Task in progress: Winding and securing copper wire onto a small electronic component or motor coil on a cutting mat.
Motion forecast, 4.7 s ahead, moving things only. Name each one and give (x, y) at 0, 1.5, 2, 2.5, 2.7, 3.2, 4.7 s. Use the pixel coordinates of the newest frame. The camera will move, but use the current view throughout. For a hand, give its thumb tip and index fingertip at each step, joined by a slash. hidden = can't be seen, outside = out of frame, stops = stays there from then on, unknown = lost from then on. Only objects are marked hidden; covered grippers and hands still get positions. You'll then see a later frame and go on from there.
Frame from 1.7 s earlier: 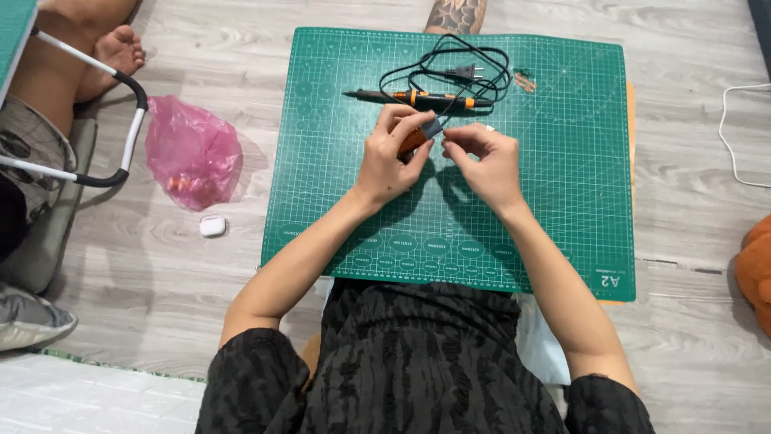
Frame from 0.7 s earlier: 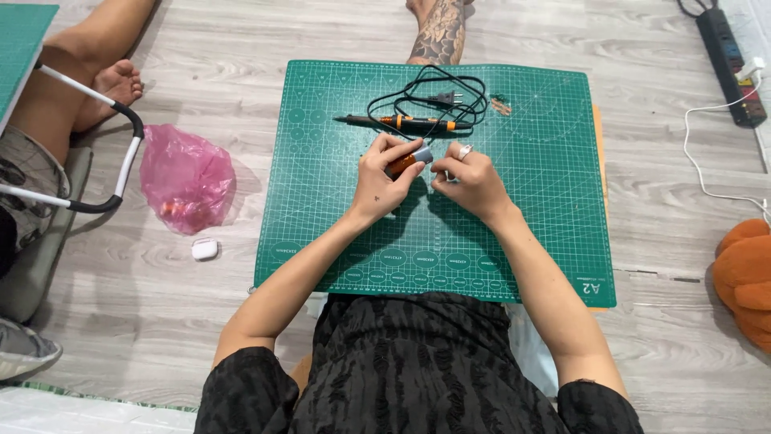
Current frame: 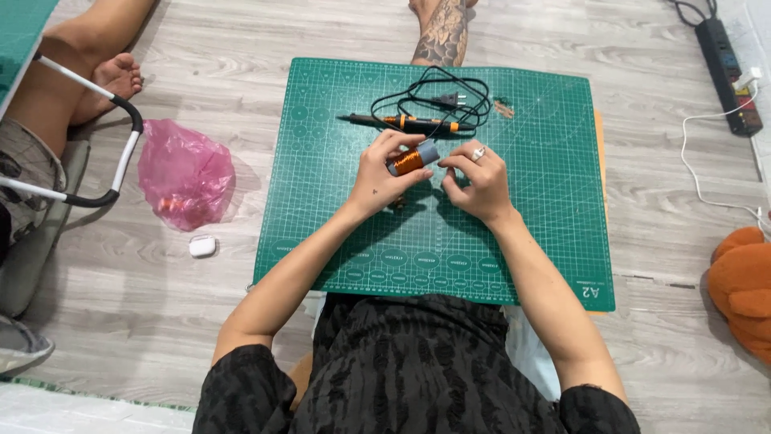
grey spool of copper wire: (412, 159) (448, 138) (530, 113) stops
small motor armature with copper windings: (396, 200) (396, 200) (396, 200) (396, 200) (396, 200) (393, 169) (418, 173)
left hand: (432, 170)/(426, 136) (434, 174)/(414, 123) (405, 169)/(389, 130) (405, 169)/(389, 133) (403, 170)/(380, 135) (400, 177)/(384, 140) (421, 178)/(428, 157)
right hand: (453, 165)/(442, 167) (455, 152)/(464, 127) (520, 125)/(554, 101) (509, 133)/(557, 95) (511, 126)/(559, 89) (523, 123)/(550, 87) (450, 168)/(451, 168)

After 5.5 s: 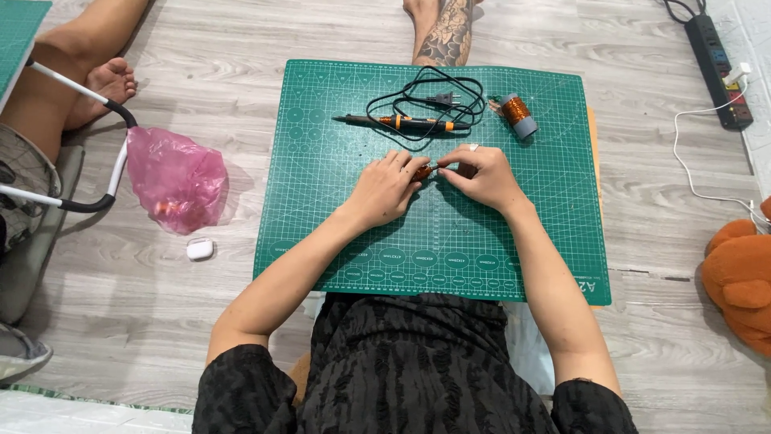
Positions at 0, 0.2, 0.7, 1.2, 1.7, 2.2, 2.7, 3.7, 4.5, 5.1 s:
left hand: (417, 181)/(425, 160) (418, 182)/(426, 160) (417, 181)/(431, 163) (410, 166)/(436, 157) (423, 161)/(434, 160) (425, 162)/(432, 160) (425, 163)/(432, 159) (433, 169)/(437, 157) (430, 175)/(436, 167) (429, 176)/(435, 169)
right hand: (443, 170)/(438, 166) (445, 171)/(439, 166) (447, 169)/(438, 163) (447, 161)/(443, 155) (445, 158)/(446, 155) (445, 157)/(446, 154) (444, 157)/(445, 156) (440, 162)/(444, 147) (442, 176)/(442, 160) (450, 173)/(453, 167)

